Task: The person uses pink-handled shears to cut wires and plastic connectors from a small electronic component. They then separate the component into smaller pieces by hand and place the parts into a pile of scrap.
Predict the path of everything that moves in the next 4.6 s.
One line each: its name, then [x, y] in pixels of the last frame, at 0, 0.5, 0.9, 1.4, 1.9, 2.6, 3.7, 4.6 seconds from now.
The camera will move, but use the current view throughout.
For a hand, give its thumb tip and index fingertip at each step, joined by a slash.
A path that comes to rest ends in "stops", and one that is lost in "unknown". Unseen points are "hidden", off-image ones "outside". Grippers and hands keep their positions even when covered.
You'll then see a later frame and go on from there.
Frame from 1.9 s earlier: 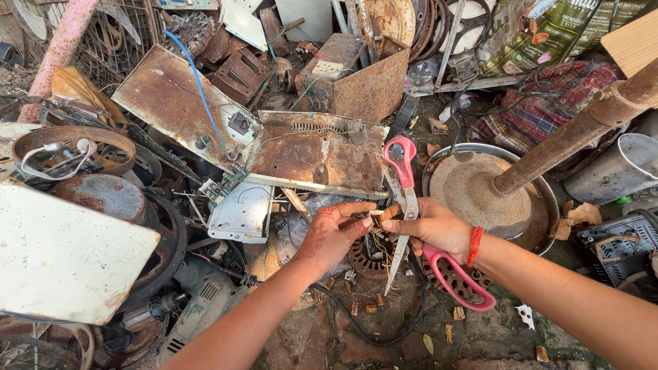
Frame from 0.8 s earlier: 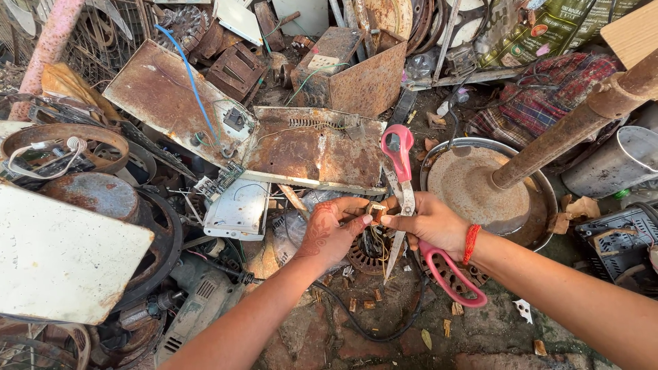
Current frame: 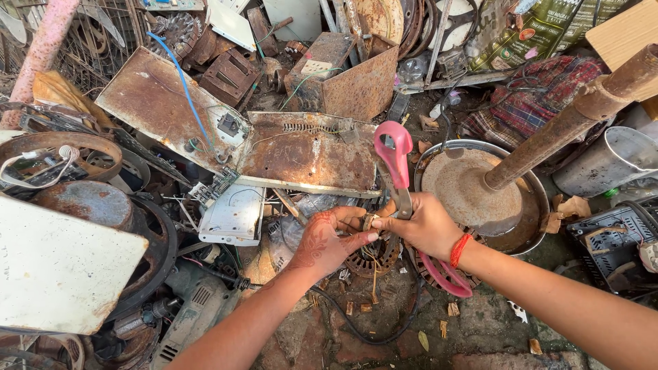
pink-handled shears: [405, 206] [389, 206] [410, 204] [409, 206] [408, 233] [417, 242] stops
small copper coil component: [371, 223] [363, 216] [361, 219] [366, 215] [354, 225] [371, 211] [368, 223] [349, 150]
thin yellow wire: [374, 269] [387, 262] [362, 270] [359, 267] [357, 230] [355, 180] [344, 190] [370, 112]
left hand: [374, 239]/[364, 216] [367, 224]/[353, 211] [357, 225]/[358, 208] [371, 228]/[367, 209] [353, 234]/[354, 213] [369, 227]/[356, 211] [373, 232]/[365, 207] [343, 151]/[352, 138]
right hand: [375, 224]/[381, 225] [377, 223]/[378, 208] [378, 219]/[379, 205] [376, 216]/[378, 215] [399, 235]/[409, 240] [378, 220]/[379, 211] [382, 219]/[379, 222] [368, 152]/[356, 155]

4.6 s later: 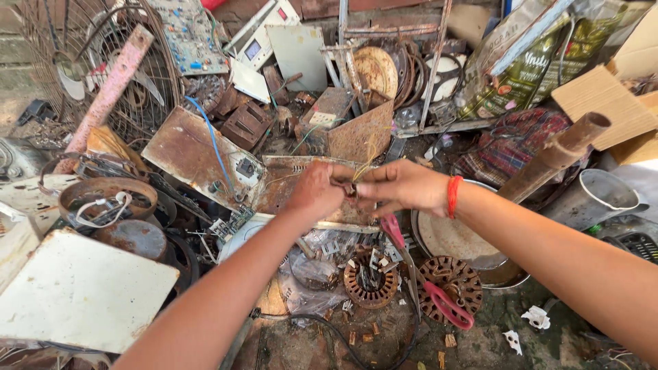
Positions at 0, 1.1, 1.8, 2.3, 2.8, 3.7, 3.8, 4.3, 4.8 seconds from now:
small copper coil component: [350, 188] [355, 148] [339, 172] [364, 185] [385, 179] [381, 193] [383, 196] [384, 200] hidden
thin yellow wire: [367, 157] [367, 118] [344, 137] [387, 154] [427, 152] [421, 173] [420, 177] [413, 196] [394, 191]
left hand: [345, 189]/[352, 178] [348, 150]/[352, 139] [342, 180]/[335, 167] [360, 197]/[357, 179] [389, 197]/[387, 162] [371, 203]/[374, 186] [374, 210]/[376, 188] [378, 195]/[373, 193] [383, 197]/[381, 191]
right hand: [365, 191]/[356, 193] [358, 150]/[359, 144] [344, 179]/[340, 173] [386, 189]/[369, 179] [397, 189]/[393, 181] [394, 200]/[394, 197] [395, 204]/[391, 200] [405, 209]/[392, 209] [423, 217]/[417, 214]

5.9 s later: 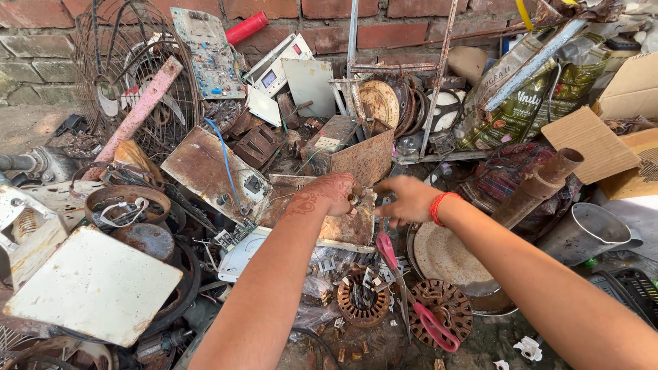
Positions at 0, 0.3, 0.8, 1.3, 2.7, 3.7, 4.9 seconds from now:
small copper coil component: [356, 199] [352, 204] [352, 210] [358, 199] [369, 189] [360, 178] hidden
left hand: [354, 215]/[354, 197] [357, 218]/[352, 200] [344, 221]/[351, 200] [356, 217]/[351, 190] [379, 205]/[373, 180] [370, 169]/[351, 167] [322, 200]/[331, 181]
right hand: [379, 212]/[378, 193] [373, 213]/[378, 218] [368, 220]/[367, 208] [368, 204]/[365, 203] [384, 188]/[379, 191] [364, 189]/[375, 180] [407, 202]/[406, 195]

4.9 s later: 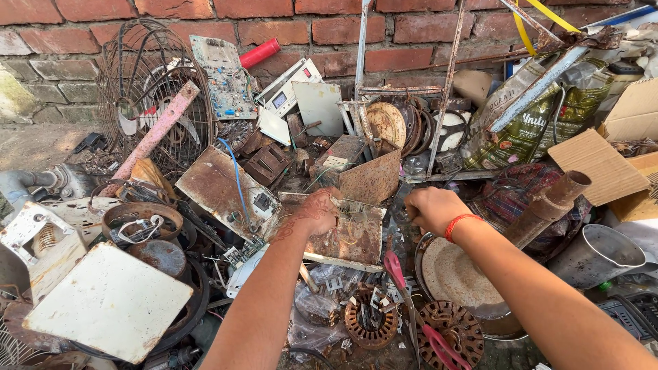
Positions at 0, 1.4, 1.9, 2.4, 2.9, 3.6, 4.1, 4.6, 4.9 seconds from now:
pink-handled shears: [411, 308] [411, 308] [411, 308] [412, 286] [421, 253] [374, 313] [367, 327] [354, 314] [349, 284]
small copper coil component: hidden [384, 208] [383, 217] [364, 237] [356, 315] [346, 319] [348, 314] stops
thin yellow wire: hidden [404, 242] [404, 242] [405, 254] [405, 262] [395, 340] hidden hidden hidden
left hand: [332, 219]/[341, 200] [388, 225]/[383, 204] [389, 233]/[380, 213] [367, 246]/[364, 233] [360, 316]/[362, 310] [350, 325]/[344, 312] [353, 323]/[344, 308] [358, 322]/[345, 314] [357, 325]/[345, 315]
right hand: [416, 222]/[415, 216] [381, 223]/[391, 199] [383, 232]/[391, 206] [396, 282]/[417, 276] [416, 245]/[427, 258] [374, 315]/[374, 312] [380, 351]/[373, 324] [376, 330]/[381, 327] [377, 314]/[384, 313]

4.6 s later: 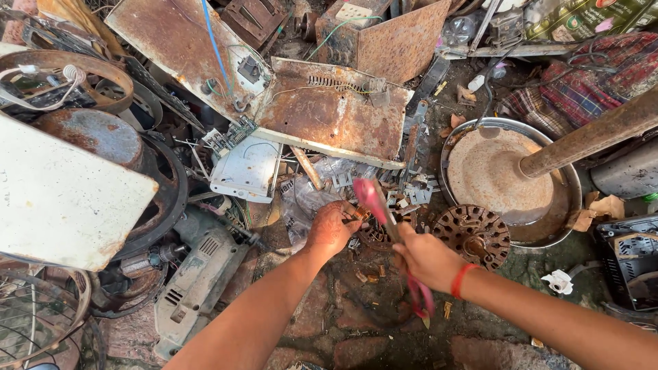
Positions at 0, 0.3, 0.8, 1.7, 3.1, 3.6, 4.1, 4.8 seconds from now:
pink-handled shears: [396, 239] [401, 203] [428, 271] [460, 302] [460, 302] [420, 268] [393, 346] [393, 346]
small copper coil component: [357, 217] [361, 214] [360, 215] [361, 220] [361, 217] [352, 240] [352, 240] [344, 234]
rusty slotted motor core with shaft: [471, 241] [471, 241] [471, 241] [470, 244] [452, 190] [456, 183] [467, 166] [420, 197]
left hand: [368, 226]/[353, 217] [367, 229]/[353, 218] [362, 228]/[354, 215] [364, 232]/[353, 210] [365, 242]/[350, 214] [387, 289]/[386, 263] [353, 256]/[339, 233] [347, 241]/[341, 225]
right hand: [394, 239]/[399, 236] [399, 224]/[406, 222] [418, 273]/[424, 278] [462, 234]/[502, 200] [452, 188]/[483, 172] [454, 176]/[484, 136] [461, 157]/[502, 124] [409, 197]/[434, 161]

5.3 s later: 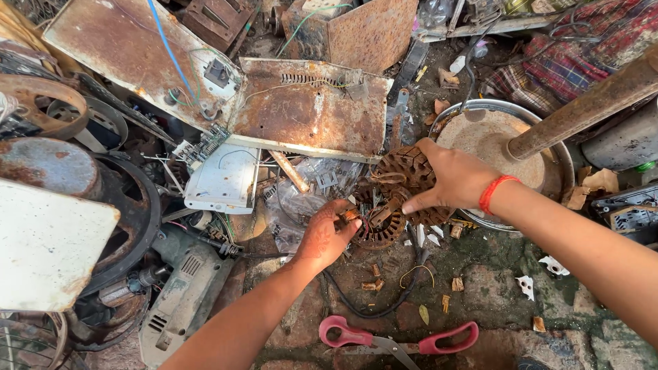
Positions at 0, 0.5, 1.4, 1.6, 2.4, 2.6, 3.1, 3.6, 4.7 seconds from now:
small copper coil component: [350, 216] [354, 220] [361, 223] [360, 223] [359, 223] [358, 223] [357, 222] [356, 222] [366, 228]
rusty slotted motor core with shaft: [413, 185] [412, 189] [355, 169] [356, 205] [366, 200] [360, 162] [353, 201] [426, 184] [446, 216]
left hand: [356, 227]/[348, 204] [363, 235]/[352, 223] [360, 246]/[340, 210] [354, 248]/[321, 205] [343, 264]/[327, 234] [341, 262]/[326, 228] [325, 255]/[309, 231] [357, 246]/[343, 209] [371, 238]/[360, 223]
right hand: [405, 215]/[425, 145] [408, 184]/[431, 168] [362, 183]/[383, 148] [353, 209]/[370, 173] [356, 193]/[375, 165] [362, 163]/[382, 138] [346, 203]/[364, 175] [419, 174]/[438, 149] [434, 201]/[459, 167]

